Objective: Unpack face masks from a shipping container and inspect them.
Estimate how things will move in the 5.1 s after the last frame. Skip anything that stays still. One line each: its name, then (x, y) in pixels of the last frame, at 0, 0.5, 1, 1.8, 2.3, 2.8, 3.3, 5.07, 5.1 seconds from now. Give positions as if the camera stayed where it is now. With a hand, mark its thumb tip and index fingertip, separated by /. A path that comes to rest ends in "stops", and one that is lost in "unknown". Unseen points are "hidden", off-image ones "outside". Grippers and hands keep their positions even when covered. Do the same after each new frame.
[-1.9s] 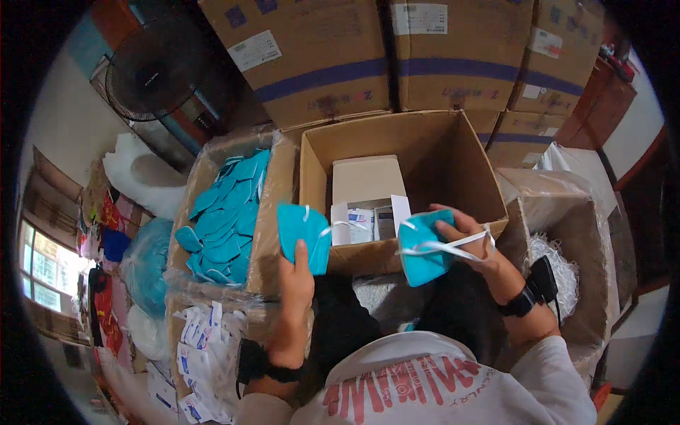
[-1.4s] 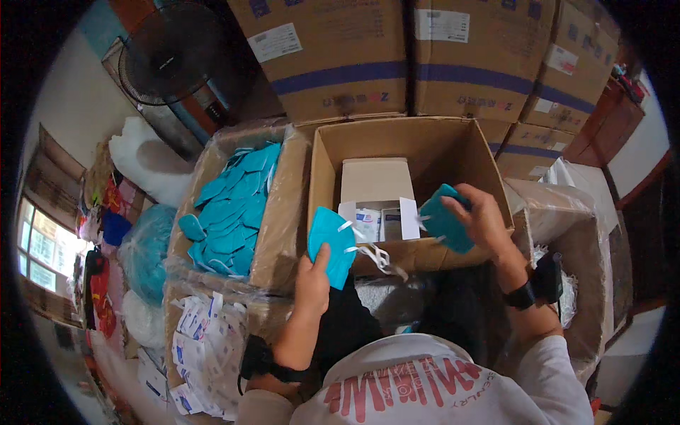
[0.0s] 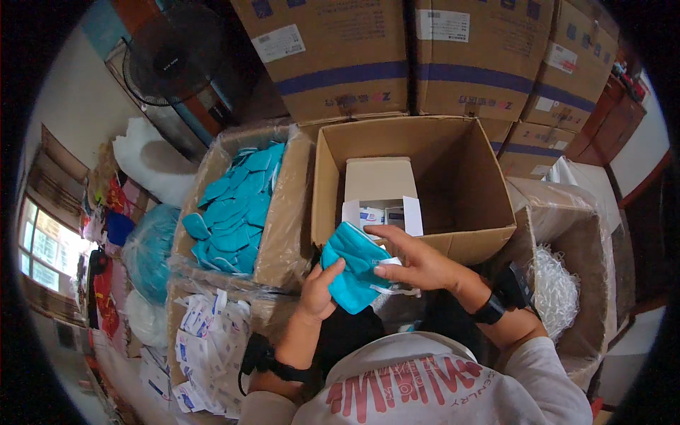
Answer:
teal face mask: (348, 278) (355, 284) (311, 275) (277, 281) (276, 286) (331, 321) (338, 321) (338, 341) (339, 329)
teal face mask: (361, 251) (357, 258) (317, 267) (283, 273) (281, 278) (339, 314) (344, 315) (345, 335) (346, 324)
left hand: (340, 260)/(351, 245) (341, 241)/(334, 219) (300, 213)/(303, 224) (275, 231)/(277, 235) (279, 240)/(278, 241) (367, 280)/(362, 271) (361, 283)/(354, 283) (353, 301)/(358, 307) (344, 273)/(348, 283)
right hand: (379, 262)/(373, 240) (373, 269)/(383, 262) (400, 268)/(396, 273) (389, 244)/(388, 257) (385, 255)/(380, 261) (364, 265)/(360, 270) (366, 280)/(371, 283) (496, 273)/(494, 286) (491, 264)/(490, 279)

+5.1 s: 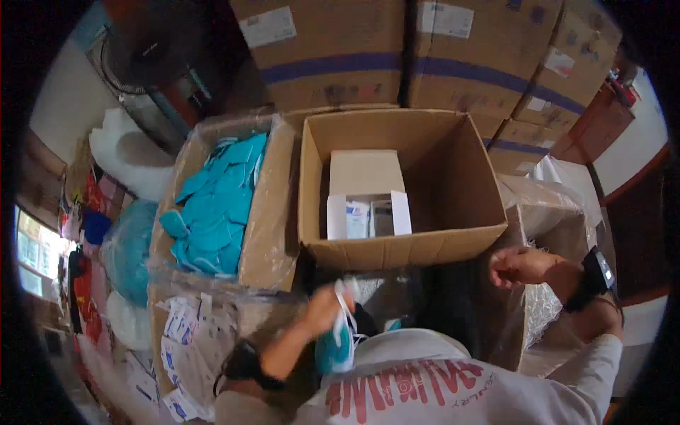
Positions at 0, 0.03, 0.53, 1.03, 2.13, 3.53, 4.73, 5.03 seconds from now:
teal face mask: (335, 346) (335, 334) (305, 256) (297, 260) (272, 248) (262, 263) (308, 326) (330, 359)
teal face mask: (342, 340) (342, 328) (316, 250) (307, 252) (288, 250) (289, 269) (317, 322) (337, 356)
left hand: (348, 304)/(353, 309) (338, 276)/(342, 285) (268, 171)/(288, 181) (248, 157)/(269, 171) (226, 161)/(246, 168) (242, 187)/(258, 195) (332, 280)/(333, 263) (348, 307)/(361, 311)
right hand: (494, 272)/(491, 285) (490, 264)/(487, 279) (377, 269)/(366, 238) (355, 302)/(328, 296) (344, 268)/(338, 288) (331, 251)/(327, 268) (349, 290)/(360, 287) (366, 307)/(367, 309)

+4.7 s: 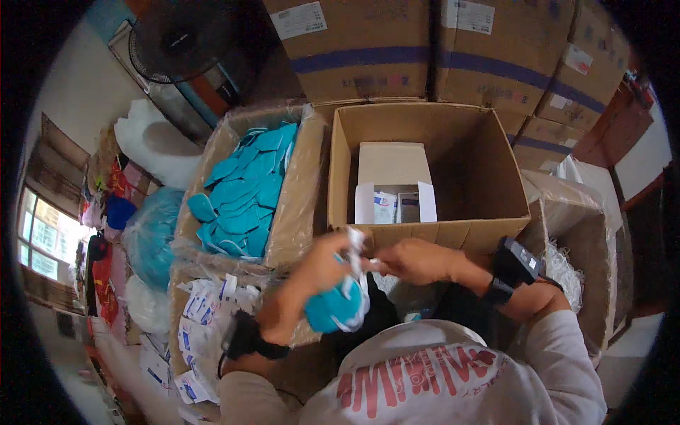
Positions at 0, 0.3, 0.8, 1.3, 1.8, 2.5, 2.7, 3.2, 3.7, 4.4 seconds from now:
teal face mask: (335, 305) (355, 338) (379, 331) (381, 335) (376, 330) (355, 314) (345, 291) (350, 283) (313, 212) (397, 268)
teal face mask: (344, 301) (362, 336) (387, 330) (387, 332) (385, 328) (363, 308) (353, 285) (356, 276) (350, 328) (415, 261)
left hand: (363, 260)/(364, 244) (377, 286)/(389, 292) (406, 308)/(401, 307) (448, 341)/(446, 336) (412, 305)/(411, 289) (378, 255)/(383, 262) (340, 224)/(352, 234) (336, 219)/(343, 233) (272, 185)/(285, 191) (364, 209)/(397, 213)
right hand: (379, 269)/(389, 268) (395, 285)/(395, 289) (413, 308)/(413, 307) (468, 344)/(467, 349) (459, 285)/(454, 289) (393, 265)/(378, 263) (414, 276)/(407, 253) (391, 261)/(386, 262) (331, 368)/(335, 357) (411, 182)/(408, 220)

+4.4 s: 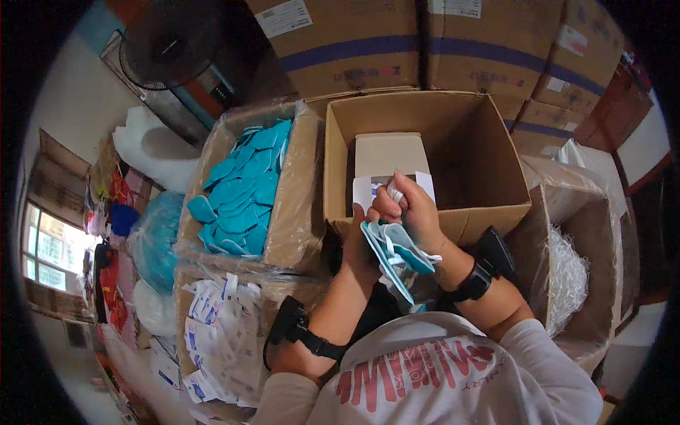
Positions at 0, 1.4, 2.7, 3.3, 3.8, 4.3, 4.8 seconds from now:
teal face mask: (389, 260) (345, 236) (335, 211) (236, 198) hidden hidden hidden
teal face mask: (407, 253) (349, 232) (342, 215) (245, 184) hidden hidden hidden
white and blue mask packet: hidden hidden hidden hidden (402, 192) (411, 220) (395, 215)
left hand: (353, 202)/(386, 205) (346, 183)/(342, 196) (294, 177)/(319, 180) (191, 199)/(208, 197) (234, 182)/(225, 177) (353, 213)/(354, 206) (355, 212)/(356, 208)
right hand: (398, 172)/(397, 212) (358, 242)/(376, 258) (310, 249)/(311, 259) (588, 246)/(591, 246) (427, 188)/(429, 189) (402, 208)/(399, 204) (389, 207)/(387, 201)

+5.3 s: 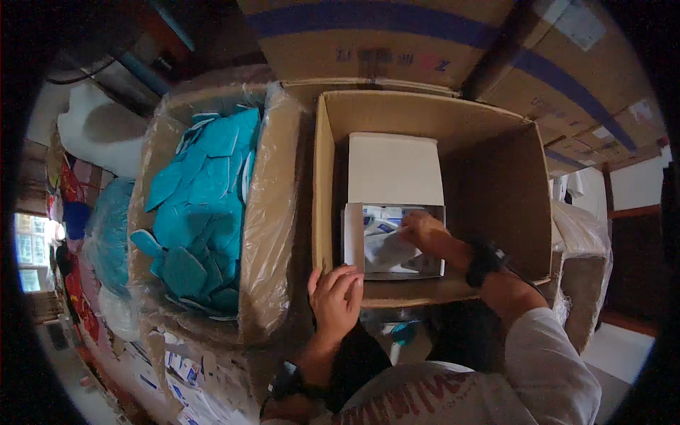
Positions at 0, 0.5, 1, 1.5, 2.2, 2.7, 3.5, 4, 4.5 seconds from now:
white and blue mask packet: (391, 246) (443, 346) (407, 420) (397, 424) outside (393, 408) (401, 417) (384, 407) (396, 398)
left hand: (359, 283)/(359, 276) (432, 318)/(428, 304) (428, 384)/(421, 368) (408, 395)/(407, 379) (425, 394)/(418, 383) (392, 350)/(391, 345) (364, 387)/(360, 376) (352, 377)/(350, 364) (352, 364)/(350, 348)
right hand: (405, 236)/(403, 225) (463, 320)/(477, 295) (433, 389)/(434, 370) (441, 379)/(432, 380) (433, 399)/(439, 383) (427, 407)/(433, 399) (414, 391)/(419, 382) (401, 381)/(403, 368) (422, 361)/(411, 351)

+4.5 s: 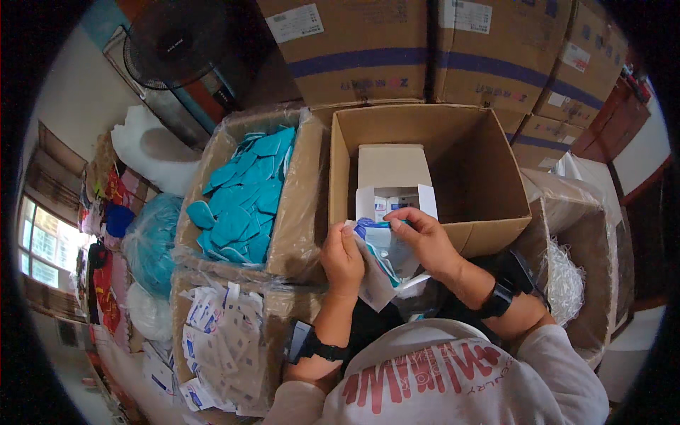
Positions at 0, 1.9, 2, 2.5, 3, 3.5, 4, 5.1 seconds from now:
white and blue mask packet: (380, 261) (366, 269) (357, 269) (347, 271) (335, 276) (330, 281) (338, 280) (261, 315)
teal face mask: hidden (372, 210) (401, 176) (389, 304) (384, 302) (382, 301) (397, 303) (395, 208)
torn white wrapper piece: hidden (399, 269) (389, 230) (384, 228) stops
left hand: (346, 228)/(346, 222) (326, 238)/(326, 233) (320, 239)/(320, 234) (336, 250)/(336, 244) (313, 252)/(312, 245) (309, 256)/(309, 249) (322, 255)/(320, 248) (276, 330)/(270, 329)
right hand: (394, 222)/(388, 220) (403, 190)/(400, 179) (429, 150)/(415, 154) (356, 266)/(358, 256) (354, 271)/(349, 266) (349, 269)/(343, 267) (349, 281)/(353, 286) (428, 208)/(421, 200)

